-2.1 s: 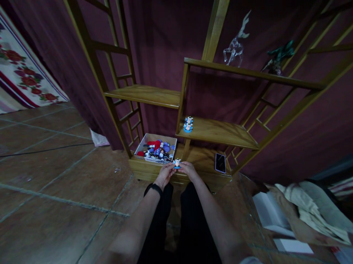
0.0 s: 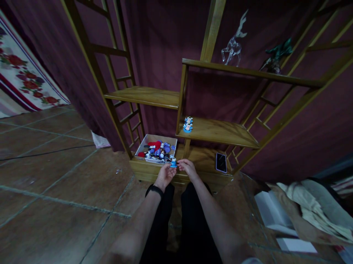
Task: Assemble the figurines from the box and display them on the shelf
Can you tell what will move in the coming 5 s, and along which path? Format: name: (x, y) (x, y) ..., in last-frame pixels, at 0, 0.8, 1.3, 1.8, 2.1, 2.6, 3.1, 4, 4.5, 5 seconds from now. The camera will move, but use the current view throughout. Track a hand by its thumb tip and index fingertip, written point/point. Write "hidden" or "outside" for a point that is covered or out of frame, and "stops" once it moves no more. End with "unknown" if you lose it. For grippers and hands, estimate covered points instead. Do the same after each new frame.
small blue and white figurine: (174, 163) (176, 164) (178, 163) (177, 162) (178, 164) (180, 164) (181, 167) (181, 172) (180, 169) (182, 166)
left hand: (171, 165)/(173, 164) (176, 166)/(174, 164) (176, 165)/(174, 163) (179, 167)/(176, 162) (178, 167)/(176, 162) (178, 170)/(179, 163) (176, 173)/(176, 165) (175, 177)/(182, 170) (180, 170)/(179, 168) (183, 169)/(182, 166)
right hand: (180, 163)/(178, 162) (179, 163)/(178, 162) (178, 164)/(180, 161) (178, 163)/(180, 162) (177, 166)/(180, 163) (179, 168)/(180, 163) (180, 170)/(180, 165) (179, 175)/(180, 169) (184, 170)/(182, 168) (186, 169)/(185, 166)

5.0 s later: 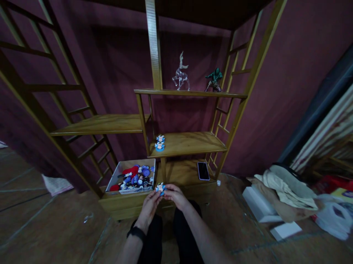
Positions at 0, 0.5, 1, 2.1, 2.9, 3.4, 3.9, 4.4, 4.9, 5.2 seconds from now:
small blue and white figurine: (161, 189) (162, 188) (163, 189) (162, 191) (166, 190) (170, 190) (203, 150) (215, 142) stops
right hand: (165, 191)/(165, 188) (168, 188)/(166, 189) (166, 190)/(165, 188) (164, 191)/(164, 188) (165, 191)/(165, 187) (166, 192)/(169, 188) (201, 150)/(203, 148) (213, 142)/(215, 137) (215, 144)/(212, 141) (216, 143)/(213, 141)

